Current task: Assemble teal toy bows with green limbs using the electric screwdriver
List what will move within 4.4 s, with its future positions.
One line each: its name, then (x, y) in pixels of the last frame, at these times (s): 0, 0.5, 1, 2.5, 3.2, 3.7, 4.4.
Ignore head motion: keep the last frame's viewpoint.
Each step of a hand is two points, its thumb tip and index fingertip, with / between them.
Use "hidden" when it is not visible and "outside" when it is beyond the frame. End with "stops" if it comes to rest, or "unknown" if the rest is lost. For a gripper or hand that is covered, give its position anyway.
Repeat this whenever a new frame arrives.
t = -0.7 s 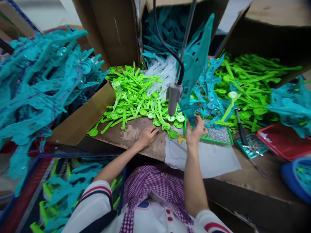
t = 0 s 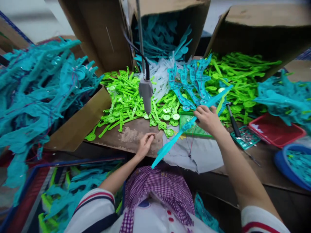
teal plastic toy bow body: (190, 124) (175, 135) (181, 125) (184, 122) stops
left hand: (154, 137)/(156, 134) (167, 161)/(171, 150) (176, 143)/(179, 134) unknown
right hand: (198, 117)/(193, 116) (197, 123)/(194, 116) (215, 115)/(210, 110) (174, 137)/(171, 129) (240, 138)/(237, 136) (243, 140)/(241, 138) (246, 141)/(247, 144)

